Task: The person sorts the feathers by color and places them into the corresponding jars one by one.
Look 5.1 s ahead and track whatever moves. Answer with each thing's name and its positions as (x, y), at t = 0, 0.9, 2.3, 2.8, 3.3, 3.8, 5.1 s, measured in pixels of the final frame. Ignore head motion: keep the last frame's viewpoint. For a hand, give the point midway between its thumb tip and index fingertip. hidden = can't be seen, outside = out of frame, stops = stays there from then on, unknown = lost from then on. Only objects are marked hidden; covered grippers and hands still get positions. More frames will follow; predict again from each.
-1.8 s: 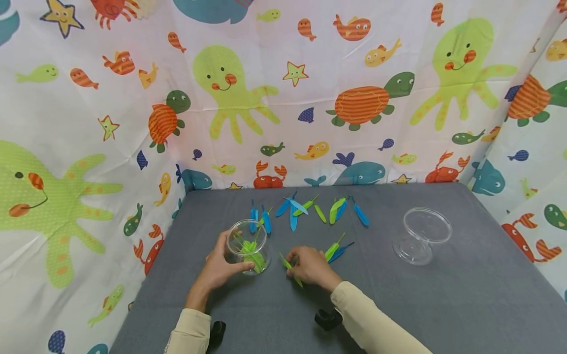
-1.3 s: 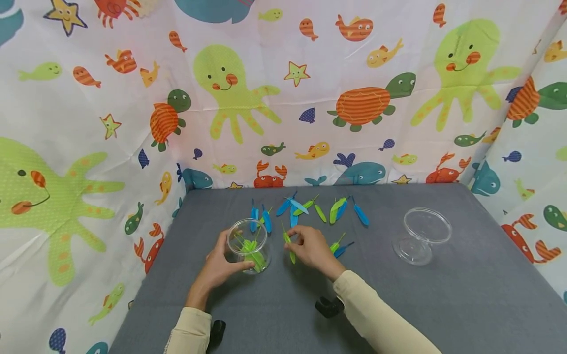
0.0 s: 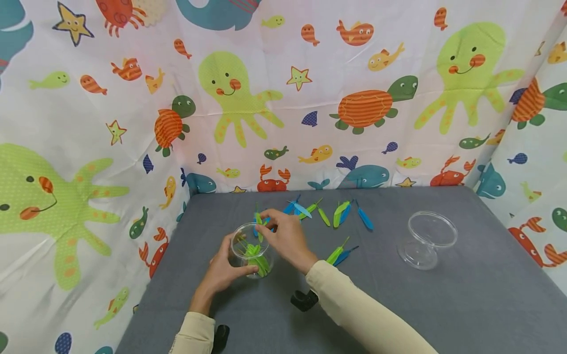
green feather: (323, 216) (323, 216) (323, 216) (323, 216) (322, 213) (321, 212) (308, 200)
right hand: (259, 222) (259, 225) (314, 208) (322, 207) (327, 211) (324, 212) (310, 203)

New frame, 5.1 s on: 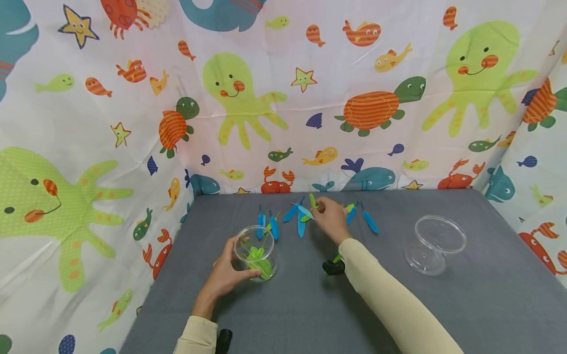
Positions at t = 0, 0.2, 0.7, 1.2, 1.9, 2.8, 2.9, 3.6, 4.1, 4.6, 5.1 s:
green feather: (313, 203) (300, 201) (271, 205) (262, 215) hidden hidden hidden hidden hidden hidden hidden
right hand: (314, 206) (300, 204) (272, 211) (263, 221) (259, 227) (284, 226) (286, 227) (328, 227) (339, 234) (345, 241) (339, 243)

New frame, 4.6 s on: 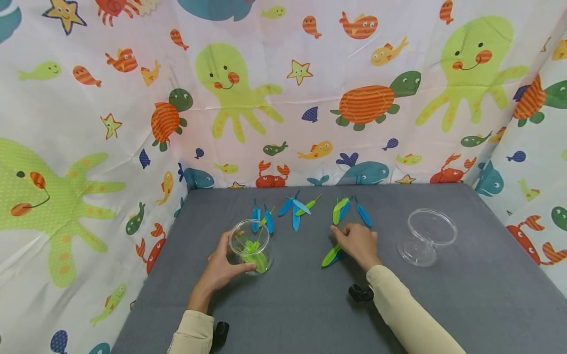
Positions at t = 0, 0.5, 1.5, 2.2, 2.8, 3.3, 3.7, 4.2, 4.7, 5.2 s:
green feather: (331, 255) (334, 252) (325, 235) (314, 229) (292, 224) (274, 222) (263, 216) (255, 222) hidden hidden
right hand: (340, 235) (333, 237) (325, 236) (308, 220) (289, 213) (271, 212) (262, 207) (253, 214) (250, 220) (260, 211)

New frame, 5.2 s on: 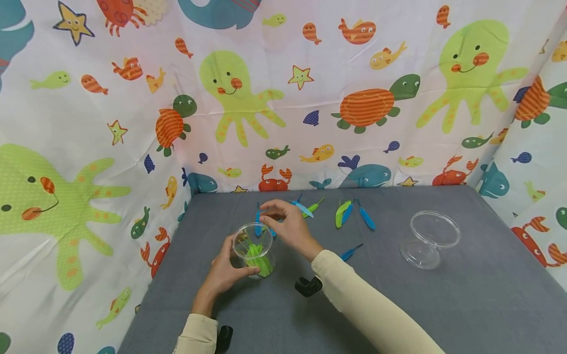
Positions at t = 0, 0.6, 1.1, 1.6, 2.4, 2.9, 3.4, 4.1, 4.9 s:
green feather: (344, 207) (344, 207) (344, 207) (344, 207) (344, 205) (347, 203) (344, 195) (301, 188) (263, 215)
right hand: (262, 214) (303, 196) (334, 196) (341, 206) (346, 206) (353, 208) (347, 200) (302, 193) (265, 226)

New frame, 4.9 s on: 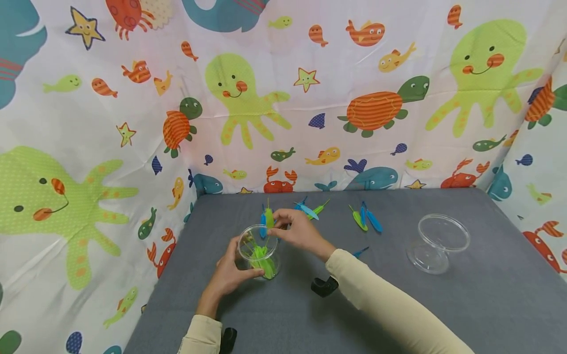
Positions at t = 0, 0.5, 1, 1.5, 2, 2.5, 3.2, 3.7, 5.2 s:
green feather: (269, 218) (258, 231) hidden hidden hidden hidden hidden hidden hidden
green feather: (359, 219) (359, 219) (359, 219) (359, 219) (356, 219) (355, 218) (358, 219) (355, 217) (264, 229)
right hand: (271, 229) (263, 236) (275, 225) (317, 215) (343, 216) (352, 215) (359, 217) (357, 217) (288, 216)

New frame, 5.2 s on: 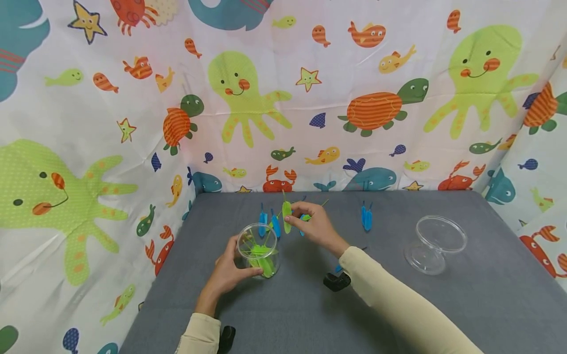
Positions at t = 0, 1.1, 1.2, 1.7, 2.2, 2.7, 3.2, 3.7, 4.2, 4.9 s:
green feather: (307, 217) (307, 217) (307, 217) (307, 217) (307, 217) (307, 217) (312, 212) (313, 213) (323, 216) (324, 213)
right hand: (288, 215) (266, 226) (267, 225) (277, 220) (309, 208) (323, 209) (323, 211) (319, 213) (325, 213) (324, 215)

